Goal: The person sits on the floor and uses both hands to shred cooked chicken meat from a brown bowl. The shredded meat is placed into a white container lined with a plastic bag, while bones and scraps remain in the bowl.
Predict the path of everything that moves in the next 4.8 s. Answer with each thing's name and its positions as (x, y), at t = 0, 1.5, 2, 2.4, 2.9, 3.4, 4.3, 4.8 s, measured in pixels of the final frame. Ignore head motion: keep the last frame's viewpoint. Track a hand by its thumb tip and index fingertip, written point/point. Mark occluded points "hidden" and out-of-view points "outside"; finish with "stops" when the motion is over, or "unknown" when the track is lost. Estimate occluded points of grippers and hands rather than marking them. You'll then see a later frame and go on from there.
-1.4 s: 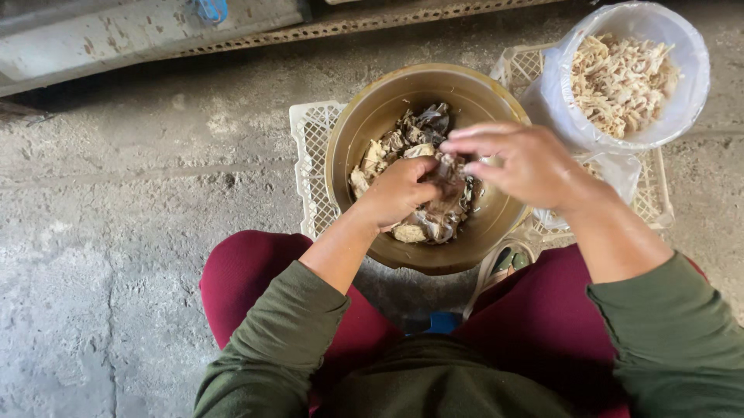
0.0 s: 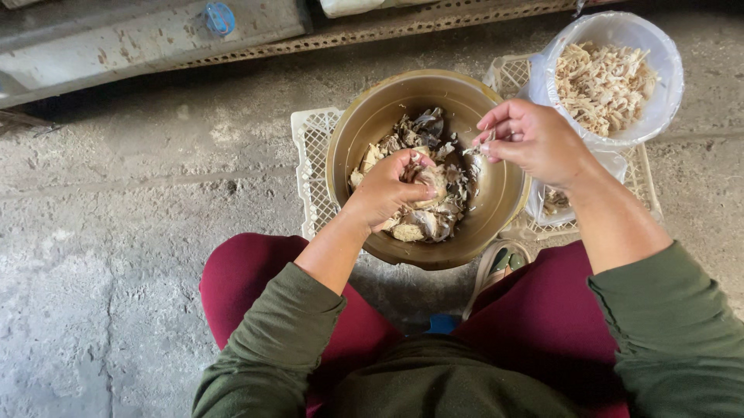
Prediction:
cooked chicken piece: (430, 181) (434, 167) (434, 171) (426, 178) (429, 173) (432, 176) (420, 183) (430, 177)
left hand: (435, 191)/(434, 166) (429, 183)/(430, 159) (429, 183)/(426, 159) (423, 181)/(428, 164) (438, 167)/(443, 163) (436, 170)/(436, 169) (420, 160)/(436, 151) (435, 165)/(433, 157)
right hand: (486, 145)/(480, 132) (455, 164)/(448, 154) (470, 141)/(472, 134) (502, 119)/(495, 111) (469, 162)/(454, 151) (457, 176)/(453, 155) (649, 57)/(648, 53) (474, 166)/(462, 154)

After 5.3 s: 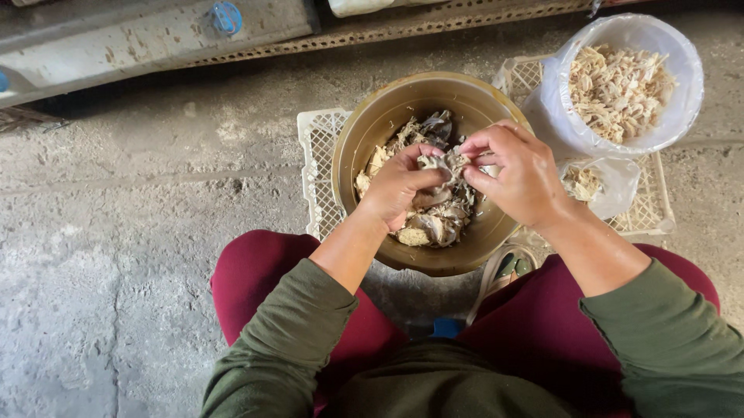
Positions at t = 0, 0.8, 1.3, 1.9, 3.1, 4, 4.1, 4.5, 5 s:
right hand: (464, 169)/(464, 152) (535, 151)/(530, 146) (643, 168)/(637, 158) (485, 187)/(483, 161) (467, 163)/(464, 148) (464, 152)/(459, 143) (475, 147)/(473, 136) (467, 167)/(462, 156) (455, 185)/(455, 168)

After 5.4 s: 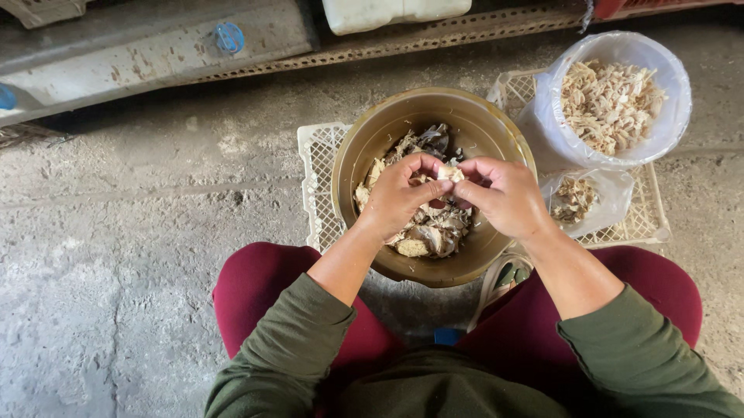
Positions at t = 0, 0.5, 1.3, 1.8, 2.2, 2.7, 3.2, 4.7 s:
left hand: (447, 183)/(446, 174) (418, 163)/(424, 158) (442, 182)/(443, 175) (445, 183)/(439, 168) (449, 192)/(450, 180) (451, 197)/(448, 193) (450, 199)/(442, 191) (441, 184)/(443, 180)
right hand: (455, 186)/(450, 177) (464, 178)/(459, 176) (456, 175)/(457, 167) (460, 180)/(455, 176) (467, 170)/(464, 167) (455, 190)/(449, 178) (472, 165)/(468, 161) (470, 166)/(466, 157)

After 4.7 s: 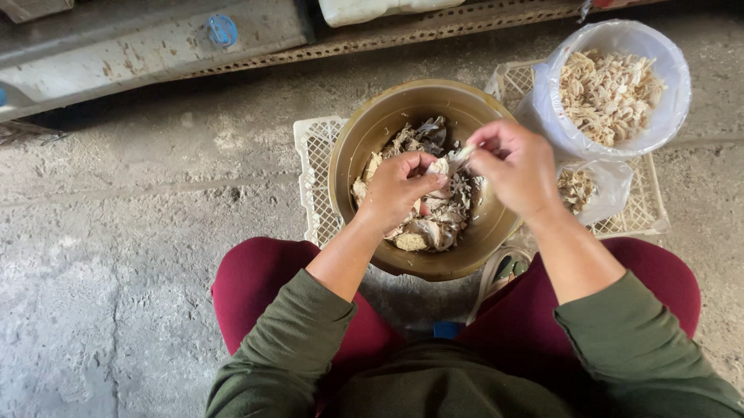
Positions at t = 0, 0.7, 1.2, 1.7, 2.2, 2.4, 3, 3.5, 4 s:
left hand: (442, 177)/(444, 173) (434, 171)/(436, 168) (424, 165)/(432, 157) (418, 159)/(434, 153) (438, 173)/(434, 158) (443, 180)/(440, 161) (437, 176)/(438, 156) (434, 175)/(432, 161) (434, 178)/(437, 165)
right hand: (471, 159)/(467, 149) (468, 158)/(467, 150) (446, 184)/(448, 166) (457, 169)/(466, 148) (452, 170)/(457, 157) (454, 169)/(454, 164) (458, 171)/(458, 160) (451, 186)/(450, 171) (466, 162)/(465, 157)

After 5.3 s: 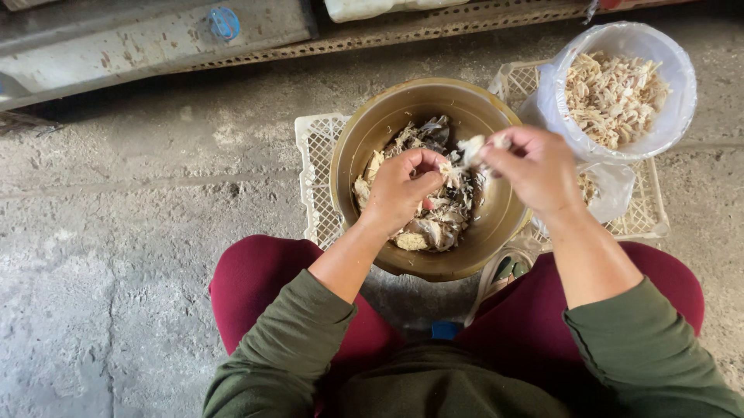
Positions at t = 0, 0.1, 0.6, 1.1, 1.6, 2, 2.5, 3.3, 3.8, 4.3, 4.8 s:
handful of shredded chicken: (477, 149) (475, 160) (472, 173) (476, 164) (487, 152) (471, 170) (483, 165) (505, 143) (472, 169) (486, 168) (489, 162)
left hand: (441, 176)/(446, 168) (444, 174)/(444, 165) (442, 181)/(443, 171) (446, 173)/(448, 172) (441, 171)/(441, 162) (449, 180)/(450, 160) (455, 180)/(452, 165) (447, 176)/(445, 172) (452, 183)/(448, 176) (460, 183)/(455, 168) (453, 169)/(454, 172)
right hand: (483, 148)/(481, 146) (471, 164)/(466, 158) (452, 181)/(454, 163) (462, 172)/(462, 162) (507, 149)/(501, 140) (479, 162)/(462, 156) (469, 176)/(465, 167) (506, 139)/(503, 130) (474, 180)/(460, 161) (466, 183)/(463, 169) (467, 167)/(465, 157)

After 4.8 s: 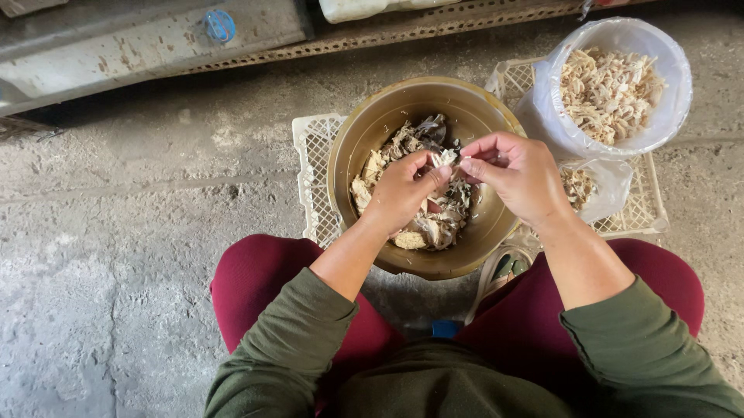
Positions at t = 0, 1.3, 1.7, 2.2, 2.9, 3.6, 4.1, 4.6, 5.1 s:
cooked chicken piece: (443, 160) (434, 159) (439, 169) (440, 173) (429, 175) (426, 182) (422, 187) stops
handful of shredded chicken: (486, 160) hidden (460, 173) (462, 169) (646, 83) (611, 80) (628, 62) (652, 52) (636, 53)
left hand: (450, 167)/(451, 171) (434, 167)/(437, 176) (436, 175)/(435, 165) (437, 174)/(436, 164) (430, 184)/(432, 168) (429, 185)/(431, 172) (427, 190)/(427, 176) stops
right hand: (465, 165)/(462, 155) (467, 160)/(456, 147) (445, 195)/(433, 158) (447, 183)/(441, 161) (619, 79)/(636, 68) (576, 94)/(583, 89) (638, 56)/(636, 46) (674, 45)/(656, 46) (656, 57)/(662, 40)

